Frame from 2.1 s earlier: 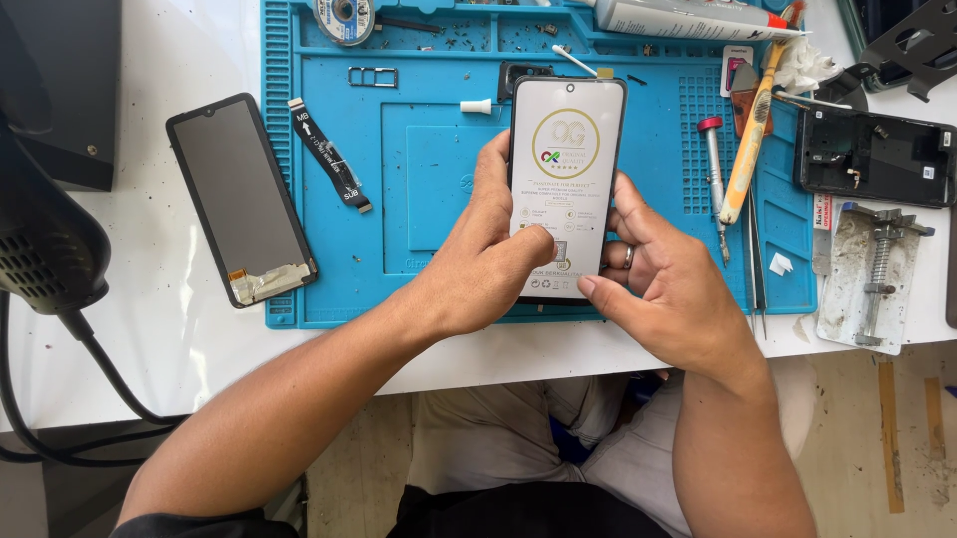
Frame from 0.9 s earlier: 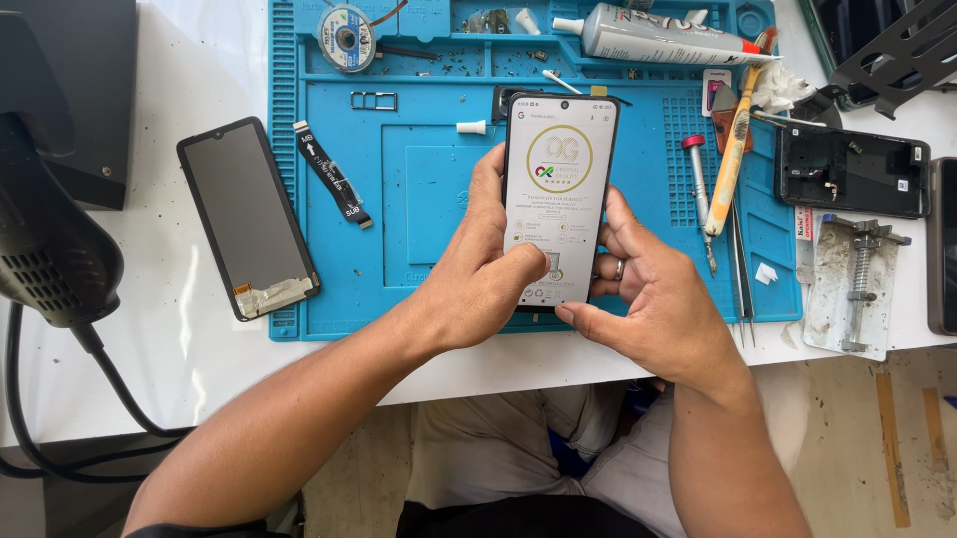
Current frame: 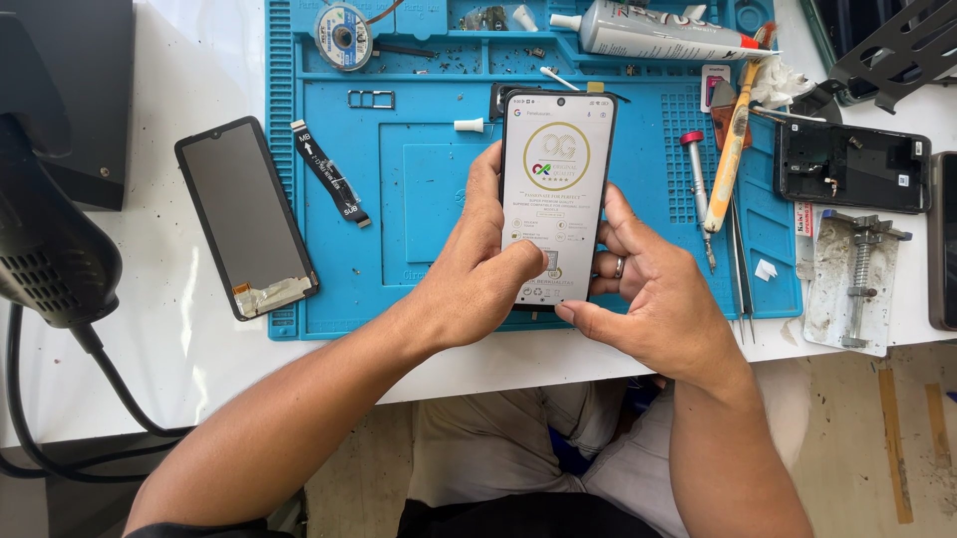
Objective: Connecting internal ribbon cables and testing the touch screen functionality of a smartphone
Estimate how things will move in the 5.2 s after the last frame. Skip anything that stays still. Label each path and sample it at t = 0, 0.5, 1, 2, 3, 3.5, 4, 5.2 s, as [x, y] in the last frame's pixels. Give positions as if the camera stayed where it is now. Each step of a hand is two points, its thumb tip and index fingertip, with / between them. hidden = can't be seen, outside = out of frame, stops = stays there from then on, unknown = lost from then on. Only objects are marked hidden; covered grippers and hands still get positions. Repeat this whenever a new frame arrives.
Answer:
smartphone with exposed back: [553, 200] [551, 201] [548, 203] [571, 241] stops
left hand: [530, 252]/[522, 138] [566, 247]/[530, 140] [595, 272]/[528, 138] [612, 314]/[578, 167] [597, 322]/[563, 164] [593, 320]/[561, 162] [607, 308]/[571, 161] [611, 313]/[574, 166]
right hand: [559, 311]/[602, 178] [556, 307]/[601, 183] [558, 335]/[592, 193] [607, 271]/[605, 236] [611, 264]/[620, 231] [610, 263]/[616, 229] [604, 265]/[603, 237] [600, 271]/[600, 240]

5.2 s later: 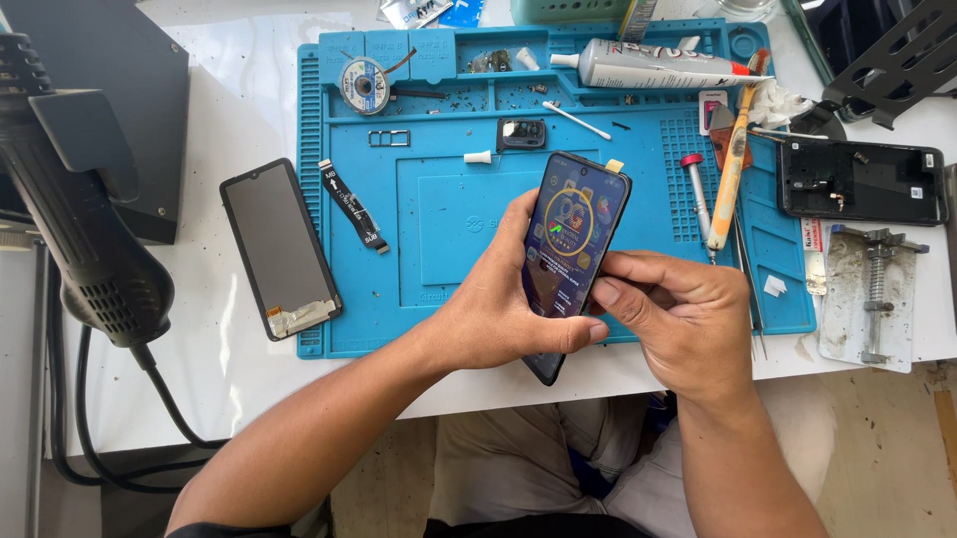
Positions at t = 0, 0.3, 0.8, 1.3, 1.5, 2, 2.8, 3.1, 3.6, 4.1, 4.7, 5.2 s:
smartphone with exposed back: [568, 263] [568, 263] [563, 260] [521, 240] [525, 241] [531, 245] [537, 249] [533, 249] [555, 254] [572, 249] [542, 239] [530, 243]
left hand: [603, 328]/[569, 192] [603, 328]/[567, 189] [598, 315]/[571, 194] [482, 251]/[603, 222] [483, 255]/[608, 228] [489, 257]/[612, 233] [499, 260]/[619, 234] [493, 262]/[613, 235] [533, 259]/[637, 236] [559, 253]/[632, 211] [523, 250]/[609, 202] [509, 262]/[606, 213]
right hand: [598, 289]/[598, 260] [600, 291]/[598, 260] [597, 286]/[593, 253] [630, 321]/[597, 268] [630, 318]/[597, 266] [625, 319]/[590, 273] [615, 352]/[578, 295] [614, 354]/[581, 296] [625, 349]/[593, 295] [635, 352]/[603, 297] [867, 168]/[877, 154] [884, 164]/[877, 168]

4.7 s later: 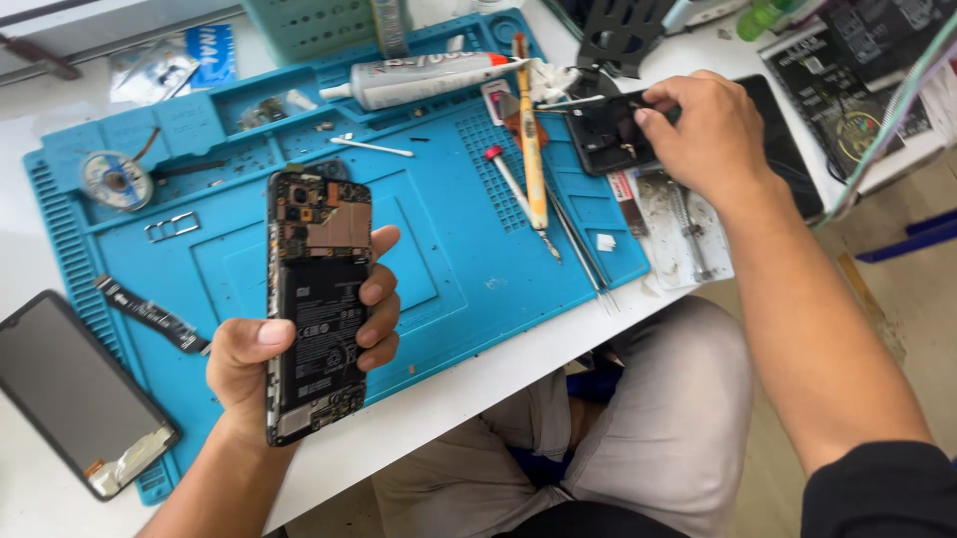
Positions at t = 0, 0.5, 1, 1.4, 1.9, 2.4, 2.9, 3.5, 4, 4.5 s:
smartphone with exposed back: [318, 303] [321, 306] [345, 328] [351, 330] [303, 312] [315, 307] [311, 314] [327, 312] [336, 315] [356, 334]
small black phone component: hidden hidden [607, 191] [468, 237] [410, 230] [414, 239] [415, 247] [417, 257] [433, 263] [394, 258]
left hand: [282, 332]/[392, 235] [287, 343]/[402, 243] [308, 363]/[432, 271] [314, 356]/[440, 271] [262, 341]/[386, 235] [282, 335]/[389, 236] [279, 353]/[397, 240] [300, 358]/[409, 240] [307, 361]/[410, 243] [325, 351]/[447, 290]
right hand: [644, 114]/[648, 99] [653, 107]/[651, 112] [621, 194]/[601, 203] [482, 237]/[468, 241] [421, 233]/[414, 238] [427, 234]/[415, 228] [419, 240]/[410, 230] [433, 257]/[431, 250] [444, 265]/[444, 271] [415, 262]/[415, 255]

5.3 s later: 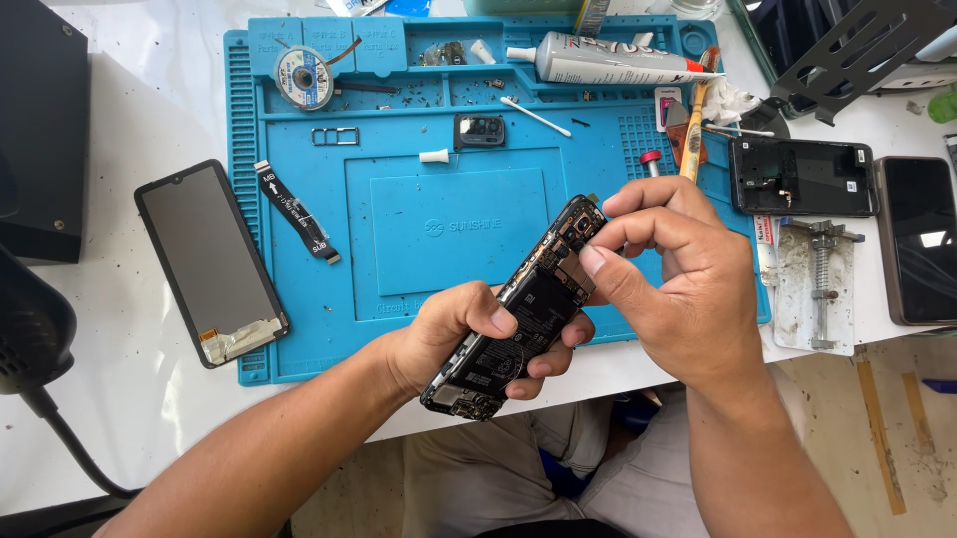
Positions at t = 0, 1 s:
smartphone with exposed back: [517, 306] [515, 326]
left hand: [506, 327]/[595, 297] [500, 326]/[615, 331]
right hand: [590, 249]/[597, 251] [593, 261]/[608, 217]

